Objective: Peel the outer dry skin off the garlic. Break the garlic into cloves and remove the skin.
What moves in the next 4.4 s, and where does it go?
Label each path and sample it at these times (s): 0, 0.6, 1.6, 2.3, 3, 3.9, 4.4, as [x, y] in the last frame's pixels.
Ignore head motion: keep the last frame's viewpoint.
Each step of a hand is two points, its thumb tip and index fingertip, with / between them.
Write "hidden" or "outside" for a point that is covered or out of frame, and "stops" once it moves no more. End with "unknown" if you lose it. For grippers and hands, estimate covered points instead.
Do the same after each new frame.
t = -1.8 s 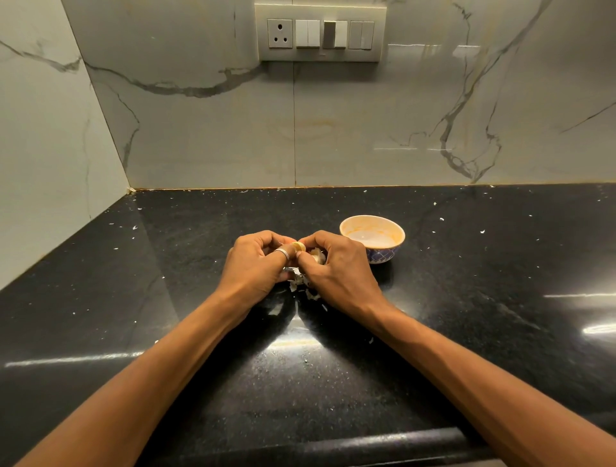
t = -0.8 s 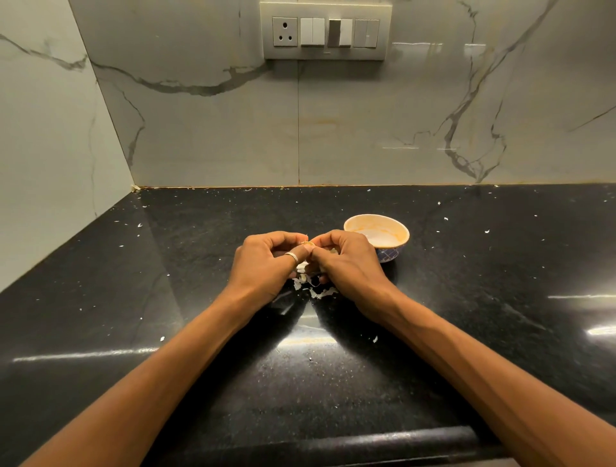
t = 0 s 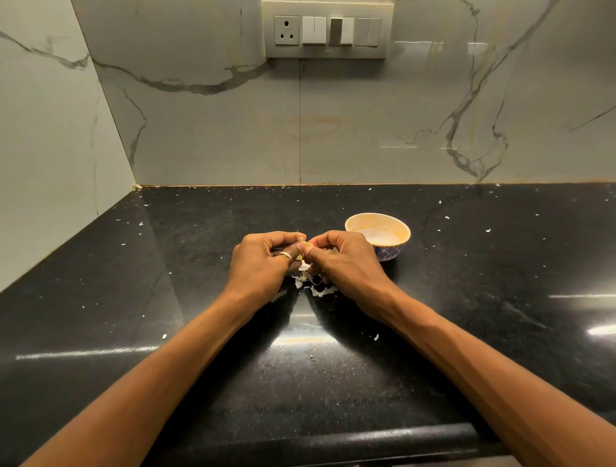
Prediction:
garlic bulb piece: hidden [330, 259] [336, 250] [333, 257] [325, 251] [305, 238] [310, 233]
small garlic clove: [304, 246] hidden [316, 279] stops
left hand: [302, 247]/[304, 236] [308, 252]/[315, 246] [286, 239]/[289, 241] [305, 240]/[306, 235] [324, 253]/[329, 236] [294, 234]/[299, 233] [309, 240]/[303, 234]
right hand: [301, 243]/[304, 251] [307, 253]/[316, 265] [318, 245]/[319, 252] [327, 213]/[315, 234] [325, 204]/[307, 217] [306, 241]/[308, 230] [307, 242]/[308, 231]

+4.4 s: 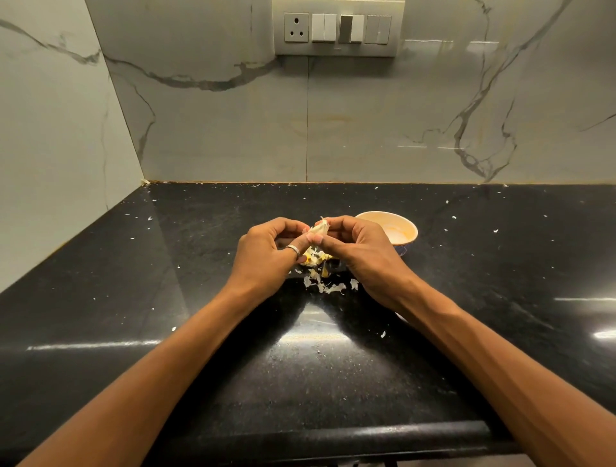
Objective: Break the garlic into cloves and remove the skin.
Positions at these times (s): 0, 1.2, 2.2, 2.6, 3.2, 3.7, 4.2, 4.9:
garlic bulb piece: [318, 230] [319, 240] [306, 251] [314, 242] [318, 248] [318, 248] [311, 246] [305, 240]
left hand: [316, 237]/[311, 231] [315, 246]/[316, 240] [306, 240]/[305, 241] [316, 240]/[314, 243] [323, 246]/[321, 244] [320, 244]/[322, 240] [322, 258]/[320, 240] [307, 239]/[310, 228]
right hand: [315, 239]/[315, 228] [321, 237]/[306, 237] [313, 243]/[301, 236] [315, 247]/[314, 247] [321, 250]/[324, 256] [318, 242]/[321, 249] [316, 247]/[316, 245] [315, 249]/[313, 242]

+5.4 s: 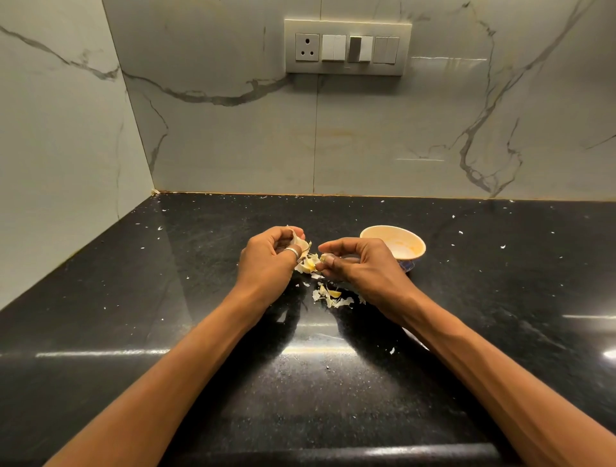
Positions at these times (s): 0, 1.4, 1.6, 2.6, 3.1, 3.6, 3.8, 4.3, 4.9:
garlic bulb piece: [298, 244] [308, 252] [310, 255] [320, 254] [322, 260] [320, 259] [320, 261] stops
left hand: [300, 245]/[306, 235] [310, 252]/[315, 248] [311, 253]/[317, 248] [328, 257]/[322, 249] [329, 264]/[327, 253] [322, 256]/[324, 253] [321, 259]/[323, 258] [317, 263]/[320, 261] [319, 261]/[319, 262]
right hand: [326, 260]/[317, 252] [330, 270]/[326, 269] [323, 270]/[323, 270] [320, 255]/[317, 253] [325, 264]/[318, 257] [317, 264]/[316, 263] [320, 271]/[318, 268] stops

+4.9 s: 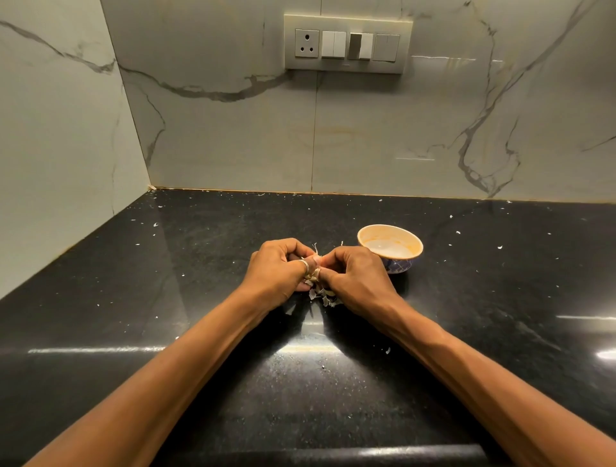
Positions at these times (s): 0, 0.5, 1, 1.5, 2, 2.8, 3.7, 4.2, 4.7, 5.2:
garlic bulb piece: [315, 263] [316, 256] [315, 251] [318, 253] [309, 252] [309, 252] [311, 253] [315, 254] [319, 254] [316, 250]
left hand: [316, 260]/[316, 261] [320, 254]/[321, 249] [316, 258]/[318, 250] [313, 258]/[319, 245] [312, 250]/[316, 244] [314, 248]/[319, 245] [320, 251]/[325, 248] [322, 251]/[330, 251] [326, 250]/[329, 240] [320, 247]/[324, 244]
right hand: [316, 270]/[315, 268] [315, 263]/[312, 260] [318, 257]/[312, 261] [328, 255]/[318, 262] [312, 252]/[311, 257] [312, 257]/[312, 268] [313, 258]/[320, 284] [320, 262]/[318, 284] [323, 257]/[318, 282] [316, 242]/[314, 266]

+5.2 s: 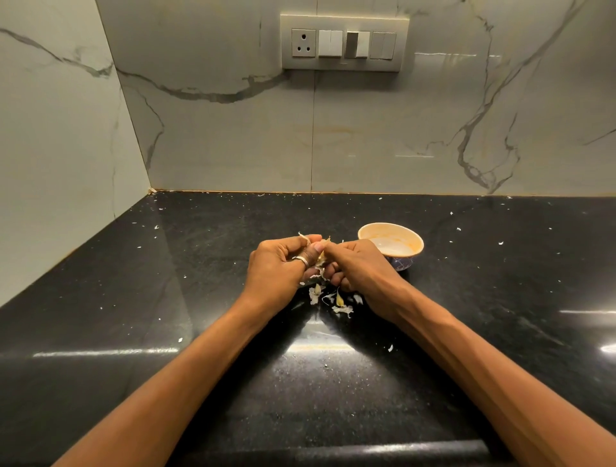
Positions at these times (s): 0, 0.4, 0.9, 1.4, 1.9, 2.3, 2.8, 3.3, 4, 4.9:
garlic bulb piece: [317, 249] [309, 249] [310, 253] [313, 252] [321, 248] [315, 260] [318, 261] [318, 263] [318, 261] [310, 256]
left hand: [320, 247]/[324, 243] [305, 239]/[310, 241] [317, 252]/[320, 254] [310, 251]/[315, 252] [304, 248]/[304, 237] [317, 255]/[319, 251] [315, 259]/[317, 256] [317, 258]/[322, 254] [313, 262]/[323, 252] [305, 254]/[308, 250]
right hand: [317, 241]/[315, 265] [329, 245]/[320, 263] [317, 248]/[316, 264] [324, 251]/[317, 255] [326, 248]/[322, 249] [316, 258]/[316, 258] [317, 259]/[322, 267] [314, 263]/[321, 266] [322, 259]/[320, 260] [317, 246]/[311, 245]

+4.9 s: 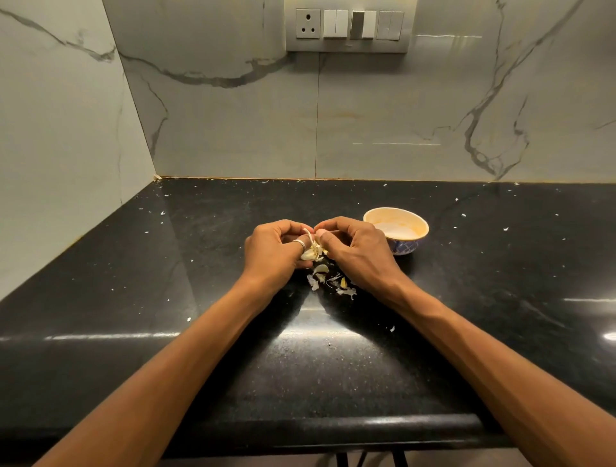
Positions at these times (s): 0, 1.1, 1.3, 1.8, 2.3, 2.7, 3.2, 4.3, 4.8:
right hand: [321, 230]/[316, 229] [316, 240]/[315, 238] [317, 234]/[318, 235] [319, 239]/[320, 242] [323, 243]/[320, 243] [315, 241]/[318, 244] [315, 248]/[318, 245] [319, 242]/[318, 238] [319, 243]/[319, 243]

